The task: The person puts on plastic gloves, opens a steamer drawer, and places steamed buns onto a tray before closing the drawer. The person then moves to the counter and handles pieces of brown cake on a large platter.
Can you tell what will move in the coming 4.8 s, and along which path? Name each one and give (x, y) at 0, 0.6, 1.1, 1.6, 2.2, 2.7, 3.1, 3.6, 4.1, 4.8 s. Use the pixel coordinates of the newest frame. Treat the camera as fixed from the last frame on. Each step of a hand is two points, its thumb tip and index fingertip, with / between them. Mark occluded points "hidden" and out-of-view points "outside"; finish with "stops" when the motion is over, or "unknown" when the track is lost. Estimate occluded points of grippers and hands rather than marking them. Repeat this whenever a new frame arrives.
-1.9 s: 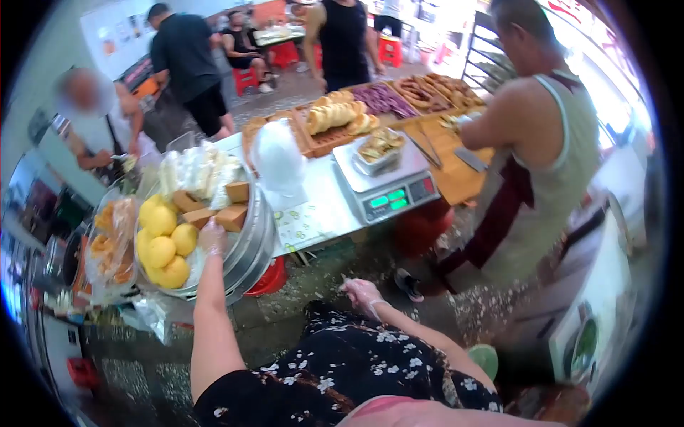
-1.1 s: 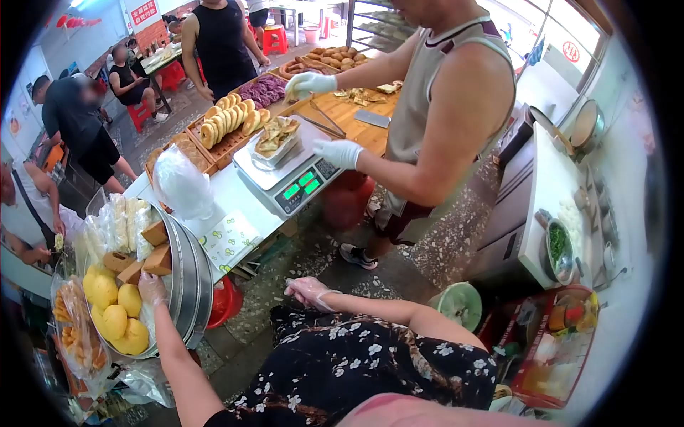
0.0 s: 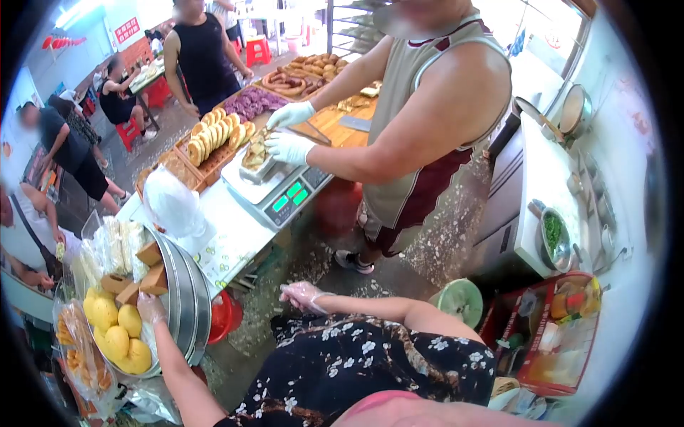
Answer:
left hand: (148, 291)/(146, 290) (148, 292)/(147, 293) (153, 297)/(152, 296) (157, 293)/(154, 289) (156, 292)/(160, 287) (156, 294)/(158, 287) (160, 298)/(157, 285) (159, 297)/(158, 293) (160, 298)/(157, 283) (156, 296)/(135, 272)
right hand: (280, 285)/(283, 300) (276, 287)/(279, 303) (248, 290)/(251, 312) (164, 273)/(171, 284) (144, 269)/(149, 274) (146, 273)/(151, 274) stops

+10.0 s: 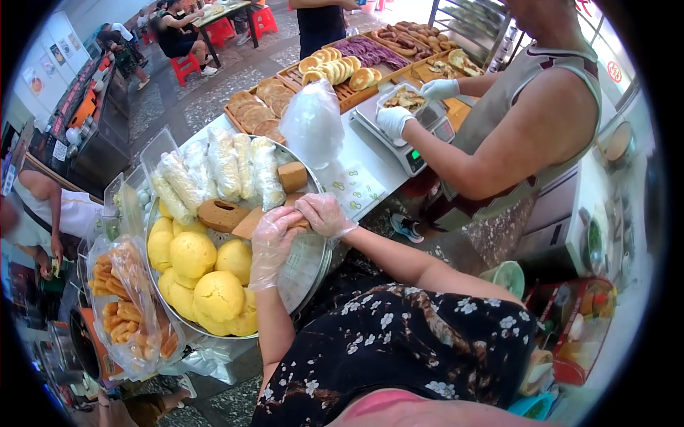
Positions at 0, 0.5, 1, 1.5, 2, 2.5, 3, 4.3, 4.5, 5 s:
left hand: (300, 229)/(298, 217) (302, 229)/(299, 219) (295, 229)/(292, 218) (284, 226)/(284, 215) (280, 224)/(280, 213) (282, 225)/(283, 217) (285, 225)/(285, 218) (298, 223)/(296, 217) (298, 224)/(295, 218) (313, 227)/(310, 219)
right hand: (300, 205)/(302, 208) (300, 206)/(303, 210) (300, 205)/(305, 210) (298, 206)/(303, 210) (298, 206)/(303, 210) (299, 207)/(304, 210) (300, 206)/(304, 209) (300, 209)/(303, 209) (300, 205)/(300, 205) (296, 172)/(293, 184)

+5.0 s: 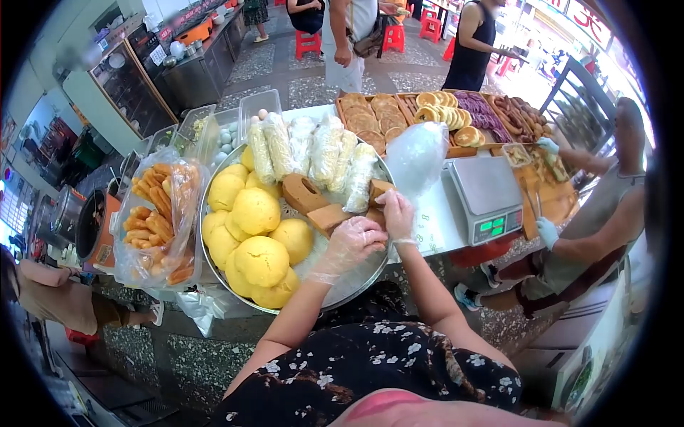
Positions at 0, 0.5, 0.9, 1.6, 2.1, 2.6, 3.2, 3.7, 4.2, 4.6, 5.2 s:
brown cake block: (376, 219) (371, 217) (371, 216) (370, 216) (369, 217) (371, 218) (369, 218) (368, 219) (370, 223) (372, 235) (367, 234)
right hand: (389, 193)/(380, 202) (375, 195)/(373, 204) (376, 196)/(373, 204) (375, 197)/(374, 205) (374, 197)/(374, 205) (373, 197)/(373, 205) (373, 198)/(372, 204) (373, 199)/(372, 205) (373, 200)/(372, 205) (368, 205)/(369, 212) (367, 209)/(364, 211)

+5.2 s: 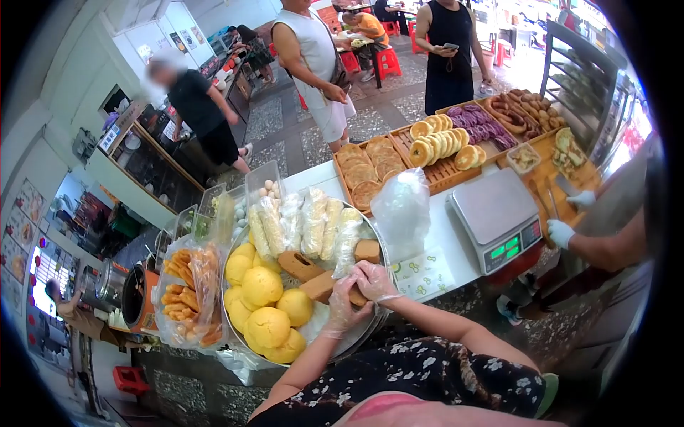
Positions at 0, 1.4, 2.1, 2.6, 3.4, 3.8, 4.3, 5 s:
brown cake block: (358, 292) (354, 294) (353, 295) (350, 298) (347, 300) (346, 300) (347, 303) (341, 303)
left hand: (371, 301)/(356, 278) (358, 301)/(341, 281) (366, 307)/(336, 281) (358, 304)/(329, 283) (363, 309)/(324, 284) (357, 308)/(324, 284) (365, 312)/(323, 283) (356, 309)/(318, 284)

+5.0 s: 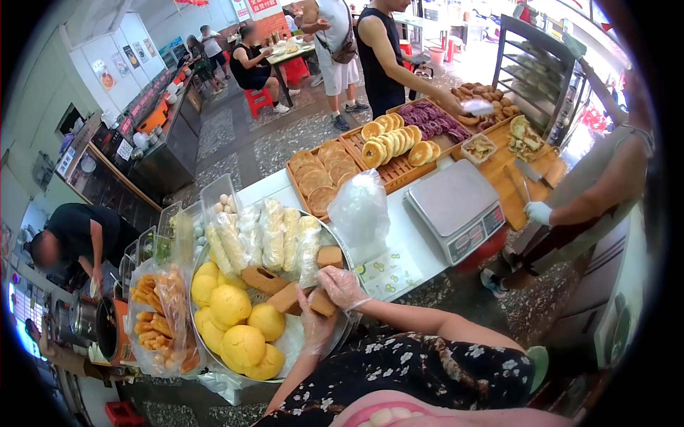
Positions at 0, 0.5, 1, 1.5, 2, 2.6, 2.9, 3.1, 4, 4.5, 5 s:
brown cake block: (323, 301) (323, 300) (324, 300) (328, 297) (328, 296) (333, 296) (332, 296) (330, 294) (332, 293) (337, 292) (341, 285)
left hand: (339, 306)/(296, 286) (335, 306)/(297, 284) (343, 307)/(300, 284) (344, 303)/(306, 280) (345, 303)/(306, 280) (348, 303)/(317, 280) (348, 300)/(316, 278) (346, 298)/(311, 278) (351, 299)/(317, 276) (348, 297)/(320, 274) (355, 298)/(321, 276)
right hand: (322, 274)/(320, 276) (322, 274)/(321, 275) (322, 275)/(321, 275) (324, 271)/(321, 272) (325, 269)/(324, 271) (327, 269)/(325, 269) (327, 268)/(325, 269) (327, 268)/(326, 270) (328, 269)/(327, 271) (330, 266)/(329, 266) (382, 147)/(404, 108)

